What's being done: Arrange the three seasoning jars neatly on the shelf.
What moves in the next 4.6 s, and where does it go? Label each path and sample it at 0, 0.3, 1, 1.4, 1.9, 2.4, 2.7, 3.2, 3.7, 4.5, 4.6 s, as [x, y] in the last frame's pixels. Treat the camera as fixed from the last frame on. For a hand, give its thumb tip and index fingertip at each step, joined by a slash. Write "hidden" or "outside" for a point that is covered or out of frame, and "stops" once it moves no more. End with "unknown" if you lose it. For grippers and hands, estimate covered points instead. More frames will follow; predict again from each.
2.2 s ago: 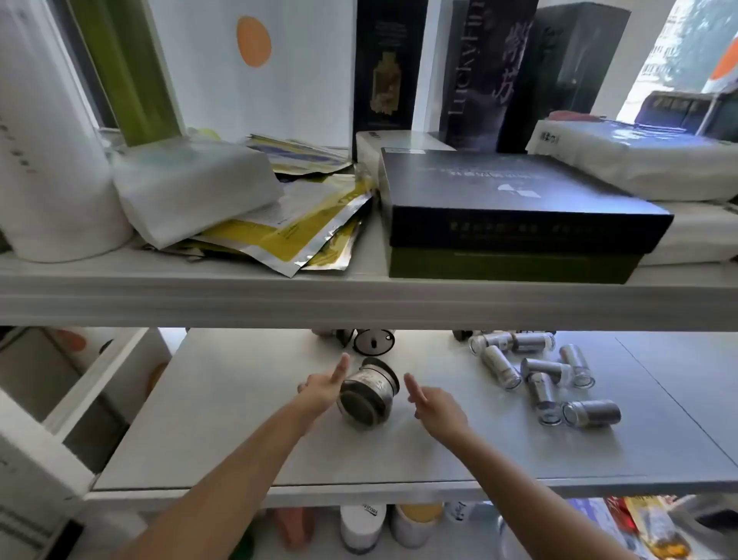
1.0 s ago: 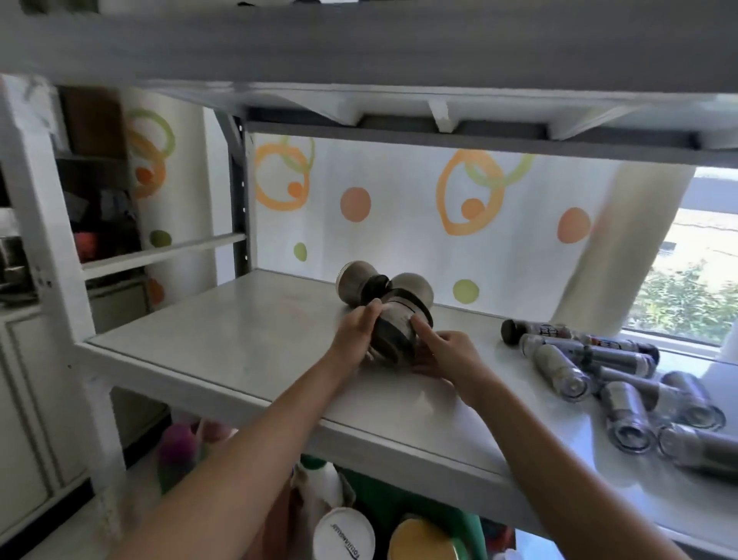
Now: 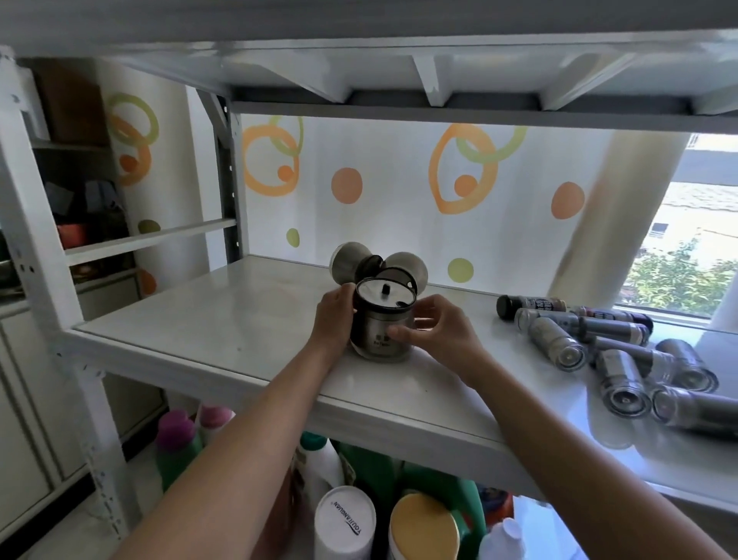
steel seasoning jar with lid: [404, 272] [404, 272] [401, 271] [402, 271] [418, 278] [419, 286] stops
left hand: [352, 285]/[366, 304] [343, 264]/[373, 285] [358, 263]/[380, 280] [358, 257]/[383, 278] [362, 258]/[398, 273] [370, 254]/[395, 273] [328, 247]/[323, 245] [369, 276]/[333, 241] [333, 246]/[330, 262] [326, 240]/[305, 231] [342, 231]/[321, 217]
right hand: [386, 330]/[407, 310] [410, 294]/[405, 302] [401, 294]/[415, 260] [408, 291]/[423, 264] [437, 256]/[437, 279] [448, 258]/[438, 287] [450, 215]/[457, 205] [388, 254]/[365, 249] [368, 249]/[345, 243] [450, 233]/[445, 222] [491, 239]/[487, 228]

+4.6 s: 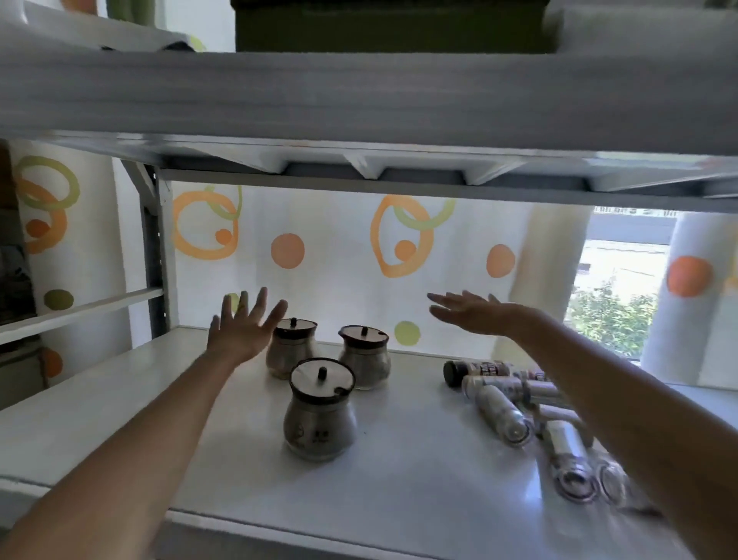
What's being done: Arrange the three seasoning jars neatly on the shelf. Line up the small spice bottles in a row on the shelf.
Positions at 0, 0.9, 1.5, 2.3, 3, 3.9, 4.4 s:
small steel spice shaker: [568, 460] [568, 460] [572, 452] [576, 434] stops
steel spice shaker with black label: [623, 485] [623, 485] [623, 485] [623, 485] [659, 477] [681, 455] [684, 470]
left hand: [277, 304]/[256, 287] [549, 424]/[540, 427] [556, 448]/[543, 415] [539, 411]/[534, 384] [658, 493]/[648, 454] [703, 494]/[662, 447] [462, 412]/[463, 397]
right hand: [431, 308]/[427, 295] [560, 434]/[581, 451] [563, 450]/[557, 410] [606, 415]/[613, 380] [697, 508]/[683, 459] [717, 471]/[700, 444] [526, 346]/[526, 342]

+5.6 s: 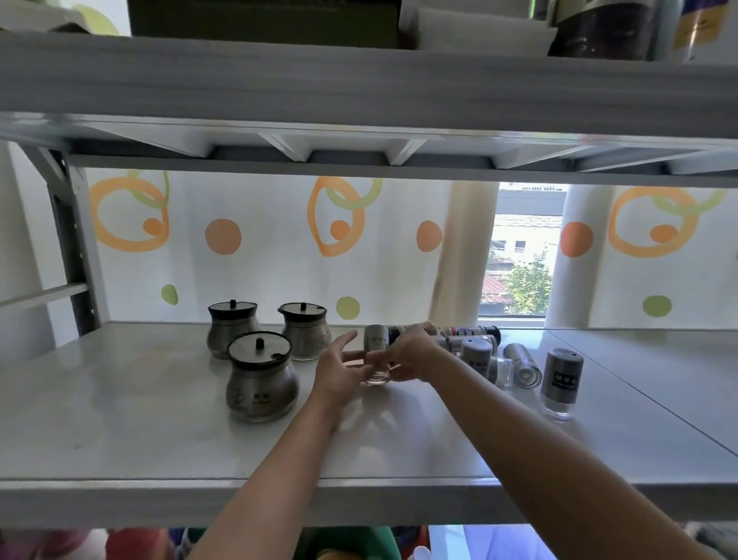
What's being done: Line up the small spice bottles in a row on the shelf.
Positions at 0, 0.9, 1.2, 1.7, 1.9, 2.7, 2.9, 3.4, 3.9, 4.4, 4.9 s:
small steel spice shaker: [422, 345] [422, 345] [422, 345] [421, 343] [421, 337] [401, 339] stops
small steel spice shaker: [499, 371] [499, 371] [499, 371] [499, 371] [499, 371] [499, 371] [499, 371] [499, 371] [499, 371] [495, 371] [456, 342]
left hand: [377, 369]/[355, 335] [381, 293]/[382, 272] [392, 317]/[405, 313] [407, 348]/[404, 336] [407, 350]/[401, 336] [415, 336]/[390, 335] [411, 332]/[383, 330] [422, 239]/[416, 275] [447, 304]/[444, 347] [450, 315]/[452, 359] [450, 304]/[453, 334]
right hand: [365, 361]/[387, 357] [405, 361]/[415, 351] [409, 351]/[417, 348] [410, 361]/[418, 345] [412, 364]/[417, 353] [411, 355]/[405, 331] [407, 356]/[394, 322] [437, 271]/[429, 242] [497, 371]/[489, 356] [498, 373]/[486, 359] [482, 352]/[474, 351]

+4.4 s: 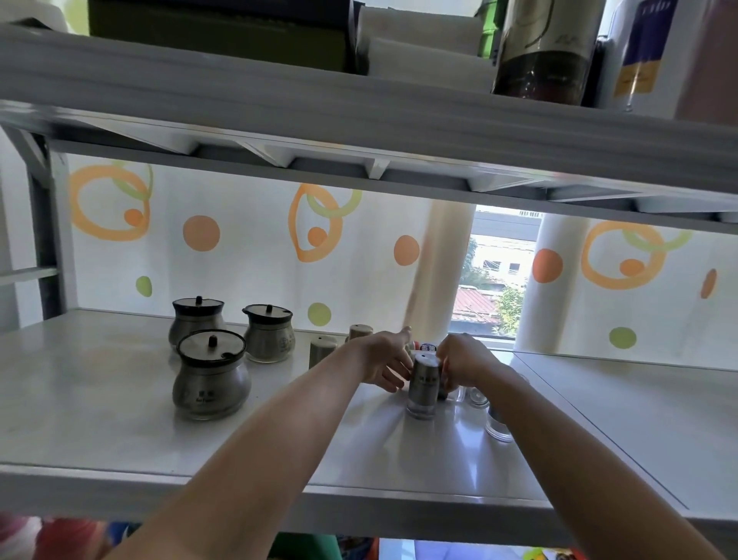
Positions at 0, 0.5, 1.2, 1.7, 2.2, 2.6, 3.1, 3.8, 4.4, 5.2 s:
small steel spice shaker: [449, 388] [414, 356] [418, 350] stops
small steel spice shaker: [476, 396] [476, 396] [476, 396] [476, 396] [476, 396] [477, 380] [486, 370] stops
left hand: [409, 329]/[409, 373] [410, 318]/[411, 348] [436, 330]/[418, 351] [461, 296]/[454, 315] [491, 331]/[480, 370] [498, 329]/[473, 348] [495, 329]/[493, 344] [431, 299]/[411, 316] [418, 314]/[403, 344] [431, 306]/[423, 326]
right hand: [451, 390]/[442, 376] [438, 368]/[431, 367] [433, 368]/[426, 353] [499, 347]/[498, 340] [482, 361]/[488, 367] [477, 371]/[486, 365] [491, 378]/[485, 347] [474, 332]/[462, 311] [445, 362]/[437, 349] [448, 367]/[447, 343]

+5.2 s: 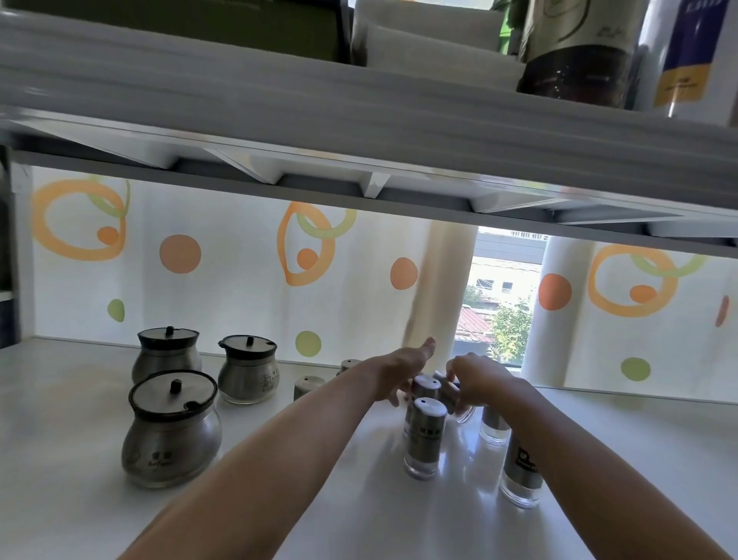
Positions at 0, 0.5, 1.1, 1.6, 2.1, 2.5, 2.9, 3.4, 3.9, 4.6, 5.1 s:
spice bottle with black cap: hidden hidden hidden hidden hidden [454, 372] [437, 362] [441, 366] stops
spice bottle with black cap: [380, 382] [380, 382] [380, 382] [380, 382] [380, 382] [380, 382] [380, 382] [380, 382] [380, 382] [380, 382] [369, 370]
left hand: [433, 340]/[423, 360] [454, 336]/[447, 353] [437, 311]/[434, 336] [423, 323]/[423, 358] [420, 332]/[417, 364] [418, 336]/[417, 368] [424, 353]/[432, 388] [423, 345]/[434, 382] [366, 288]/[364, 319] [340, 327]/[331, 369] [344, 318]/[332, 342]
right hand: [452, 409]/[450, 380] [452, 416]/[459, 383] [449, 379]/[459, 378] [453, 336]/[462, 356] [450, 357]/[459, 375] [456, 352]/[458, 365] [438, 340]/[433, 347] [435, 345]/[438, 344] [411, 313]/[400, 317] [394, 360]/[388, 366] [394, 366]/[389, 381]

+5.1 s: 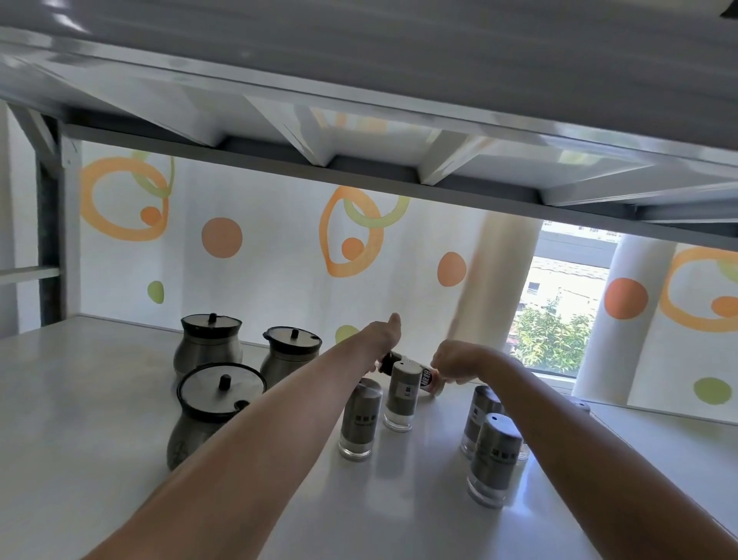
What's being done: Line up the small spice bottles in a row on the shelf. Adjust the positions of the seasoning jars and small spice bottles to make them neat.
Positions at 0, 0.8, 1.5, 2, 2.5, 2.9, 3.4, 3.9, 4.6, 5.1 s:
steel seasoning jar with lid: [208, 416] [208, 416] [208, 416] [208, 416] [214, 432] [213, 435] [214, 434] [223, 433] stops
spice bottle with black cap: [420, 374] [428, 373] [421, 354] stops
left hand: [394, 315]/[378, 340] [448, 324]/[434, 354] [400, 291]/[381, 278] [298, 320]/[276, 301] [201, 315]/[232, 360] [179, 345]/[244, 371] [166, 345]/[236, 375] [112, 323]/[164, 326] [150, 305]/[203, 319] [154, 307]/[205, 320]
right hand: [446, 371]/[441, 387] [441, 370]/[442, 371] [421, 303]/[431, 296] [314, 310]/[334, 300] [205, 402]/[246, 400] [176, 430]/[237, 400] [188, 429]/[236, 378] [201, 318]/[215, 299] [209, 320]/[208, 320] [202, 318]/[212, 315]

